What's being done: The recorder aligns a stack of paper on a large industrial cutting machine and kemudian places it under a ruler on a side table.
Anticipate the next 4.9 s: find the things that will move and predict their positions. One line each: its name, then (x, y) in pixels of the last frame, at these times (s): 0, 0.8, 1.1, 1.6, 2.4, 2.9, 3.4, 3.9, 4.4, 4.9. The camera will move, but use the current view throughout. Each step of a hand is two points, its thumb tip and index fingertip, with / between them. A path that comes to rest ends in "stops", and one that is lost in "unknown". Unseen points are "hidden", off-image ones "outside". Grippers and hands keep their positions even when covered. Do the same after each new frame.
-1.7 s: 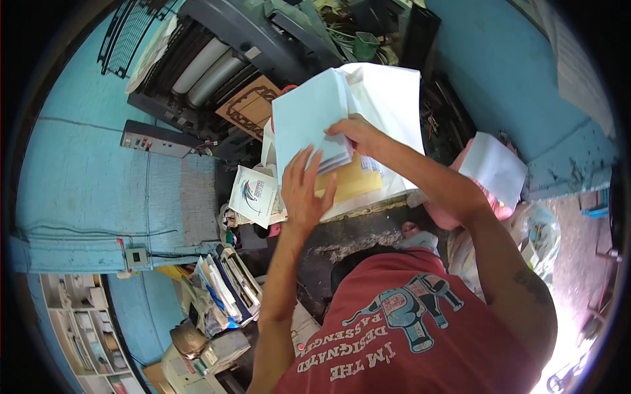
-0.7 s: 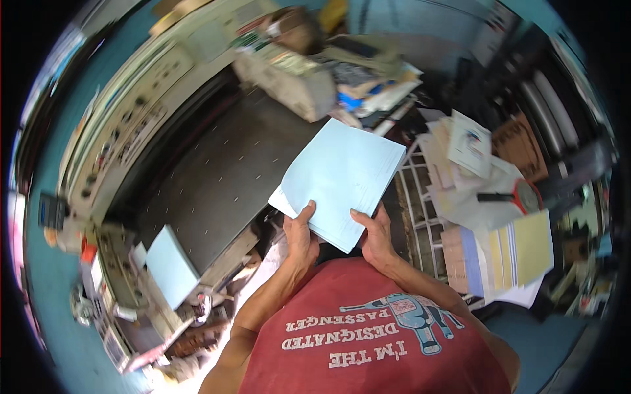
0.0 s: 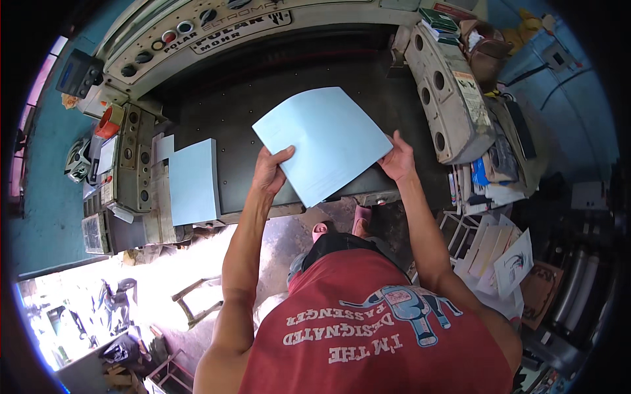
stack of light blue paper: (321, 143) (311, 136) (313, 148) (316, 146) (303, 151) (305, 146) (308, 146) (303, 138) (308, 146) (306, 146)
left hand: (294, 149)/(292, 136) (310, 152)/(278, 133) (287, 149)/(266, 136) (301, 143)/(283, 142) (270, 168)/(254, 141) (270, 153)/(256, 135) (281, 155)/(268, 135) (274, 142)/(264, 129) (285, 168)/(293, 182) (292, 169)/(276, 172)
right hand: (400, 131)/(378, 132) (316, 154)/(336, 124) (338, 131)/(346, 126) (321, 137)/(334, 136) (345, 155)/(360, 117) (345, 144)/(354, 117) (344, 137)/(352, 122) (339, 142)/(343, 132) (327, 153)/(332, 150) (331, 147)/(331, 143)

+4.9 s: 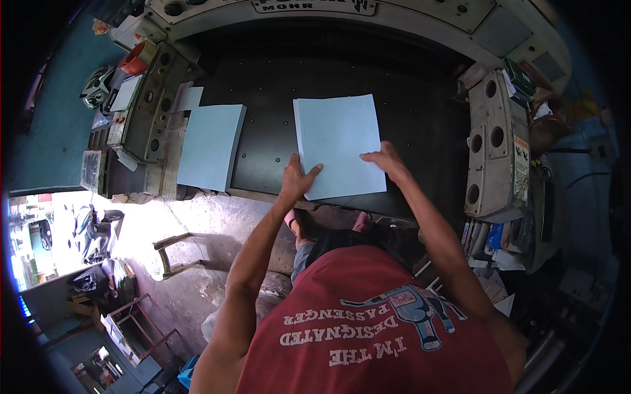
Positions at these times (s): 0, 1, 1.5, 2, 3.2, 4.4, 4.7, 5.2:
stack of light blue paper: (339, 146) (335, 154) (343, 138) (340, 148) (332, 123) (328, 159) (333, 155) (340, 118)
left hand: (318, 164)/(300, 161) (317, 136)/(306, 138) (296, 153)/(293, 130) (304, 147)/(291, 129) (308, 130)/(304, 122) (299, 138)/(296, 142) (306, 136)/(293, 130) (295, 120)/(290, 110)
right hand: (364, 156)/(365, 151) (357, 138)/(366, 132) (371, 171)/(391, 141) (368, 160)/(387, 144) (421, 152)/(394, 127) (362, 155)/(371, 140) (364, 145)/(374, 136) (389, 135)/(395, 122)

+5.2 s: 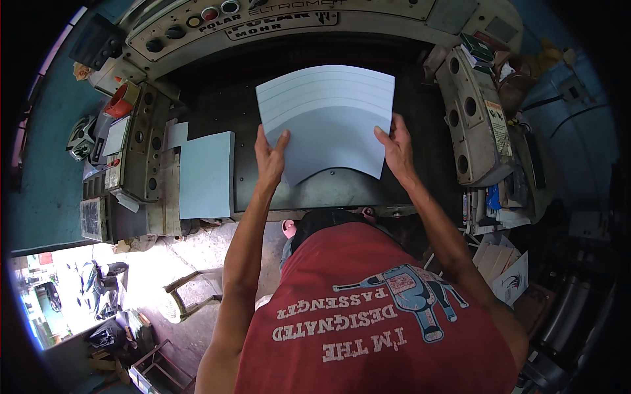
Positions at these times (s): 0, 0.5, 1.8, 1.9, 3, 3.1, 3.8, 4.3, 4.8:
stack of light blue paper: (328, 123) (331, 151) (315, 143) (316, 138) (326, 143) (341, 139) (321, 141) (309, 140) (311, 139)
left hand: (288, 132)/(281, 125) (294, 159)/(282, 146) (283, 163)/(275, 147) (279, 155)/(270, 138) (306, 150)/(279, 125) (333, 141)/(318, 83) (296, 150)/(288, 121) (273, 146)/(268, 133) (279, 149)/(273, 142)
right hand: (376, 129)/(379, 117) (367, 151)/(377, 138) (334, 144)/(328, 119) (342, 139)/(336, 113) (346, 150)/(349, 137) (347, 151)/(349, 136) (366, 154)/(371, 140) (344, 146)/(352, 132) (344, 145)/(349, 134)

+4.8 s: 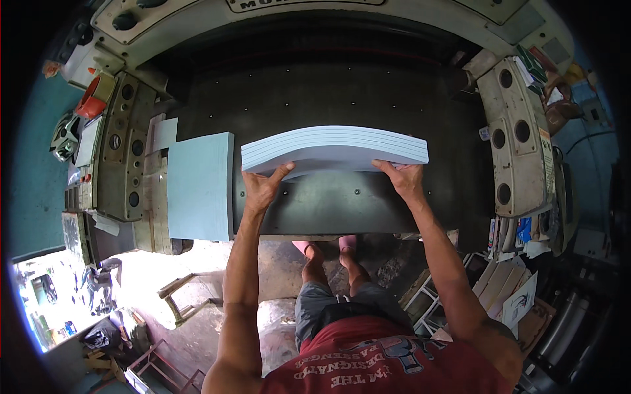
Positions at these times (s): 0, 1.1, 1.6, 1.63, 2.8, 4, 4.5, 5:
stack of light blue paper: (334, 151) (202, 182) (206, 183) (206, 182) (202, 189) (216, 217) (208, 194) (244, 158)
left hand: (293, 162)/(285, 153) (185, 209)/(189, 213) (186, 210)/(192, 214) (186, 209)/(192, 214) (183, 215)/(188, 220) (191, 245)/(192, 241) (188, 230)/(172, 220) (215, 191)/(189, 166)
right hand: (375, 160)/(381, 146) (190, 150)/(202, 128) (194, 151)/(203, 139) (196, 150)/(204, 137) (194, 158)/(200, 141) (219, 188)/(225, 164) (237, 162)/(238, 133) (291, 161)/(302, 123)

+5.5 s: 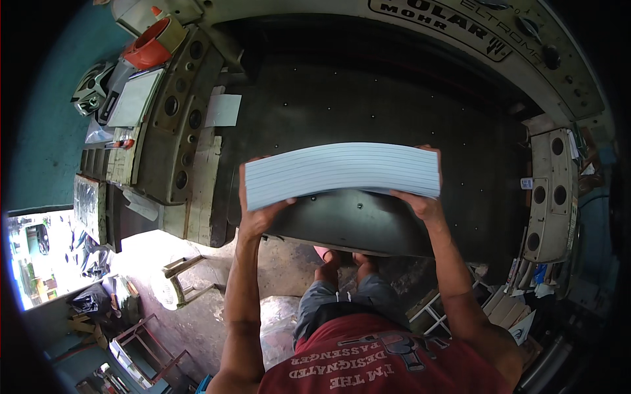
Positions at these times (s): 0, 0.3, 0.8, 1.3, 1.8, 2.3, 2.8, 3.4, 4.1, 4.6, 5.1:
stack of light blue paper: (341, 170) (334, 169) (339, 171) (377, 132) (372, 150) (375, 151) (384, 148) (391, 147) (387, 138) (390, 139) (386, 133)
left hand: (294, 199)/(269, 171) (289, 197)/(273, 172) (299, 199)/(279, 165) (324, 170)/(290, 134) (332, 172)/(313, 150) (354, 173)/(298, 96) (398, 169)/(404, 122) (352, 148)/(329, 106) (341, 162)/(315, 103) (341, 158)/(310, 113) (340, 155)/(306, 115)
right hand: (390, 193)/(413, 155) (388, 206)/(440, 116) (342, 186)/(341, 144) (416, 163)/(420, 130) (406, 169)/(421, 136) (409, 168)/(426, 134) (396, 171)/(414, 126) (449, 152)/(443, 125) (439, 161)/(452, 118) (431, 161)/(448, 125) (428, 158)/(439, 131)

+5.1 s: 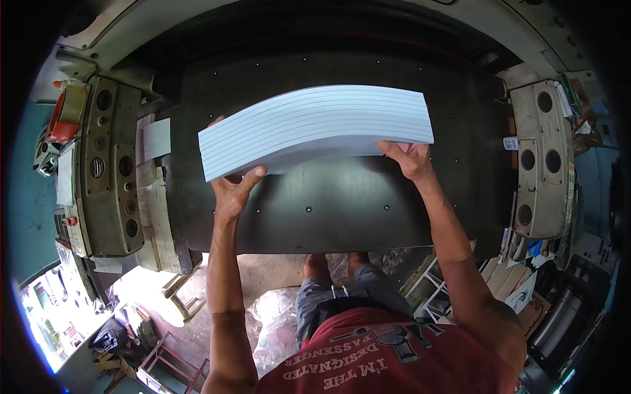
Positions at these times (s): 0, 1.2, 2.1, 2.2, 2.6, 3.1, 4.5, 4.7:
stack of light blue paper: (317, 126) (314, 182) (270, 258) (256, 280) (193, 344) (174, 369) (150, 386) (147, 387)
left hand: (265, 167)/(225, 129) (246, 186)/(253, 193) (227, 275)/(243, 272) (219, 299)/(233, 293) (190, 363)/(201, 353) (185, 385)/(191, 376) outside/(161, 392) outside/(159, 392)
right hand: (377, 144)/(389, 106) (373, 144)/(367, 148) (301, 218)/(309, 215) (274, 246)/(285, 238) (169, 325)/(176, 311) (147, 355)/(151, 350) (136, 379)/(137, 376) (135, 382)/(136, 379)

